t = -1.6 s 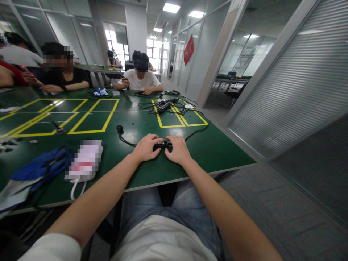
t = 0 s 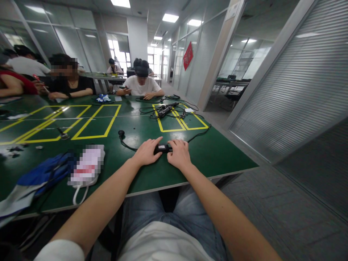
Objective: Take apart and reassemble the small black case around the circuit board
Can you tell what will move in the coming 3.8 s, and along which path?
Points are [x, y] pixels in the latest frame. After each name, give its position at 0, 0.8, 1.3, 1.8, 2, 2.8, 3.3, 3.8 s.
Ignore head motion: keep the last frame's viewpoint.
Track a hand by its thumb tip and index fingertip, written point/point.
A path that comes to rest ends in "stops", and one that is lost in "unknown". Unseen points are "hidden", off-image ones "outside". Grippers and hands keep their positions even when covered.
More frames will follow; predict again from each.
black case cover with white label: [162, 148] [162, 146] [163, 146] [163, 146] [163, 146] [156, 142] stops
left hand: [161, 153]/[164, 137] [161, 151]/[162, 145] [160, 150]/[161, 146] [160, 150]/[162, 145] [159, 150]/[162, 145] [155, 144]/[155, 138] [157, 146]/[152, 149] [160, 145]/[156, 146]
right hand: [171, 152]/[166, 144] [165, 150]/[163, 144] [164, 149]/[163, 146] [165, 150]/[164, 147] [163, 150]/[164, 145] [164, 153]/[164, 144] stops

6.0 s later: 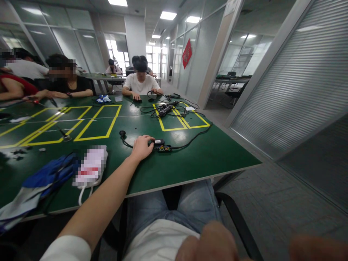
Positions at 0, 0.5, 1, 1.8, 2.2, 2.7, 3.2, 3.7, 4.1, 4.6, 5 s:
black case cover with white label: [157, 142] [157, 142] [154, 141] [164, 148] stops

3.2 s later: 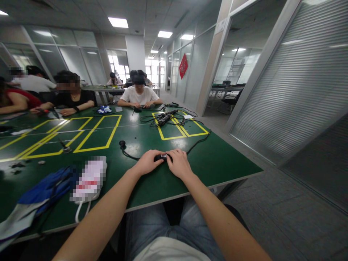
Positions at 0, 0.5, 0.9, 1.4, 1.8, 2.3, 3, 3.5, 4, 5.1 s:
black case cover with white label: [164, 156] [163, 156] [163, 156] [163, 156] [163, 156] [162, 156] [164, 154] [154, 150] [155, 151] [155, 154]
left hand: [163, 160]/[166, 155] [162, 160]/[166, 155] [163, 160]/[166, 155] [162, 160]/[166, 156] [163, 161]/[167, 155] [162, 160]/[166, 155] [163, 157]/[166, 154] [153, 152]/[155, 147] [155, 153]/[155, 154] [160, 150]/[159, 152]
right hand: [167, 156]/[165, 155] [167, 156]/[165, 155] [167, 156]/[165, 155] [167, 156]/[165, 155] [167, 156]/[165, 157] [167, 156]/[165, 156] [165, 160]/[166, 149] [165, 159]/[165, 153] [163, 161]/[165, 152] [163, 163]/[164, 148]

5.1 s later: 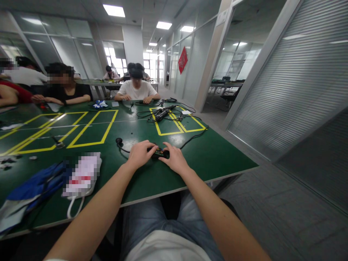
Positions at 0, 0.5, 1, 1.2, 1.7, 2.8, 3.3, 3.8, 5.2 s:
left hand: [156, 146]/[156, 148] [156, 151]/[155, 152] [156, 153]/[154, 151] [155, 153]/[155, 150] [151, 156]/[153, 155] [152, 154]/[153, 155] [151, 153]/[152, 156] [151, 153]/[152, 156] [147, 146]/[149, 142]
right hand: [160, 158]/[161, 144] [160, 158]/[161, 144] [161, 158]/[160, 150] [163, 157]/[161, 150] [170, 154]/[165, 152] [167, 155]/[163, 153] [168, 152]/[165, 153] [168, 153]/[165, 153] [174, 151]/[170, 149]

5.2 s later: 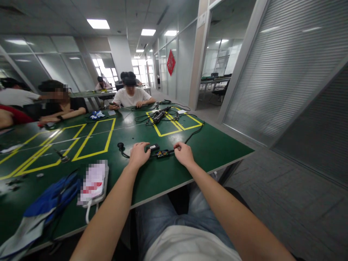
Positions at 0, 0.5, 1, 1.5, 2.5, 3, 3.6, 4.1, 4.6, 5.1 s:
black case cover with white label: [153, 147] [155, 147] [157, 148] [156, 150] [155, 149] [154, 148] [154, 148] [153, 148] [161, 148] [162, 151]
left hand: [149, 149]/[150, 145] [160, 156]/[159, 152] [160, 152]/[163, 149] [161, 153]/[164, 150] [151, 158]/[158, 151] [148, 158]/[156, 155] [152, 156]/[156, 156] [151, 151]/[152, 146] [157, 151]/[161, 147] [157, 156]/[161, 151]
right hand: [176, 150]/[171, 149] [163, 156]/[161, 146] [162, 157]/[161, 145] [163, 157]/[161, 146] [172, 154]/[166, 151] [172, 152]/[166, 152] [171, 152]/[166, 153] [171, 154]/[166, 149] [171, 154]/[166, 145] [172, 153]/[164, 149]

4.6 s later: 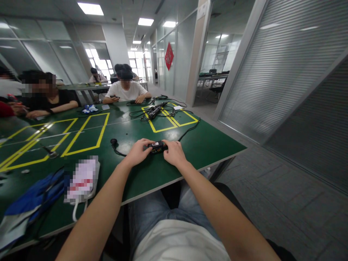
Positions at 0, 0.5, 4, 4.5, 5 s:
left hand: [151, 148]/[156, 143] [152, 152]/[156, 148] [155, 153]/[158, 147] stops

